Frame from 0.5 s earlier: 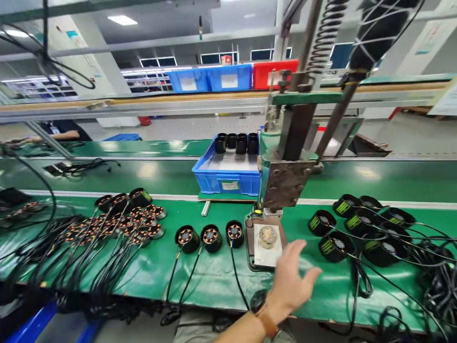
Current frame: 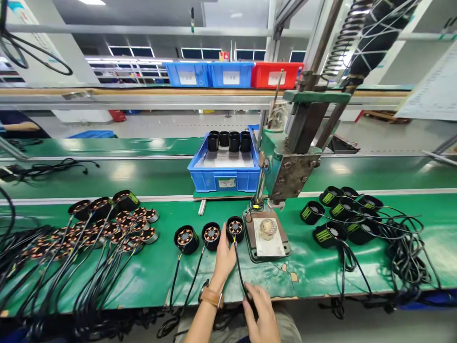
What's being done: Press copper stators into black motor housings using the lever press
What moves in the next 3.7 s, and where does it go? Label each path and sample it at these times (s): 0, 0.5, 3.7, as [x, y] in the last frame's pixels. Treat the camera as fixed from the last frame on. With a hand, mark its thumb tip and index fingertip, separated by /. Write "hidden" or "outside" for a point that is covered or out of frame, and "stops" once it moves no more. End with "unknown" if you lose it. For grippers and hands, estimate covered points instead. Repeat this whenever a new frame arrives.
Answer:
black motor housing with copper stator and cable: [235, 229] [250, 229] [271, 218]
left hand: [237, 240]/[227, 223] [258, 235]/[239, 219] [282, 225]/[265, 206]
right hand: [247, 301]/[244, 284] [313, 286]/[299, 281] [406, 169]/[425, 138]

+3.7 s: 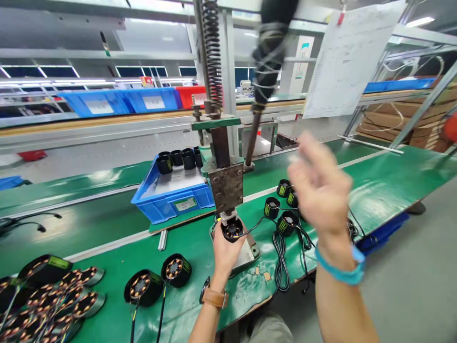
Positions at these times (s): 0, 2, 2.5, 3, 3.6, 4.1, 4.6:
black motor housing with copper stator and cable: [231, 230] [233, 230] [233, 230] [230, 226] [243, 248] [257, 234] [260, 222]
press lever with black wrapped handle: [270, 52] hidden hidden [336, 134] [249, 63] stops
left hand: [242, 233]/[225, 219] [243, 231]/[229, 221] [244, 232]/[229, 221] [244, 228]/[225, 218] [260, 246]/[238, 235] [268, 237]/[254, 226] [267, 229]/[251, 215]

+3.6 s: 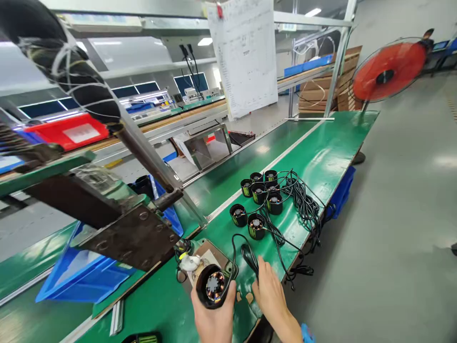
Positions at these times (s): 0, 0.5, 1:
black motor housing with copper stator and cable: [213, 286] [226, 259] [230, 240]
left hand: [226, 279]/[202, 275] [237, 258]/[220, 251] [237, 246]/[218, 237]
right hand: [259, 283]/[255, 260] [253, 257]/[249, 245] [244, 248]/[245, 239]

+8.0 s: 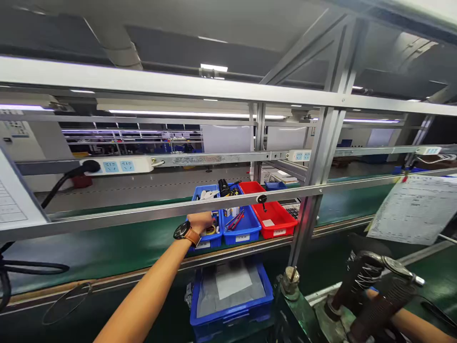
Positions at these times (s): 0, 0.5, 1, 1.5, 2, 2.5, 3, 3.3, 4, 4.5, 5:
silver hex key: hidden [216, 244] outside outside outside outside outside outside outside outside outside
left hand: [214, 213]/[211, 218] [205, 261]/[203, 265] outside outside outside outside outside outside outside outside outside

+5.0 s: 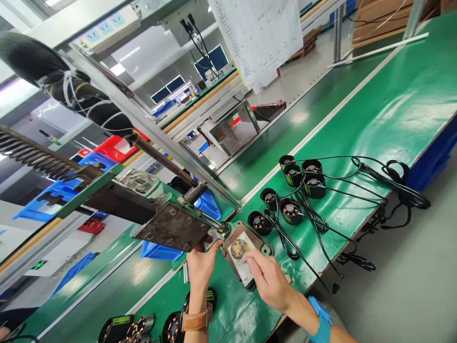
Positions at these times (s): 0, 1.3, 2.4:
silver hex key: [243, 259] [212, 224] [203, 214]
right hand: [250, 259]/[241, 262] [213, 222]/[208, 224] [211, 224]/[208, 227]

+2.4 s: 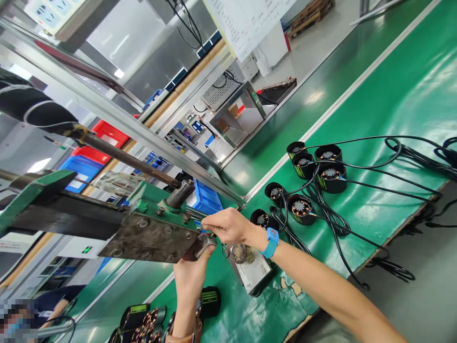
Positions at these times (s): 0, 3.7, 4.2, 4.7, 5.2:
silver hex key: hidden hidden outside hidden [258, 236]

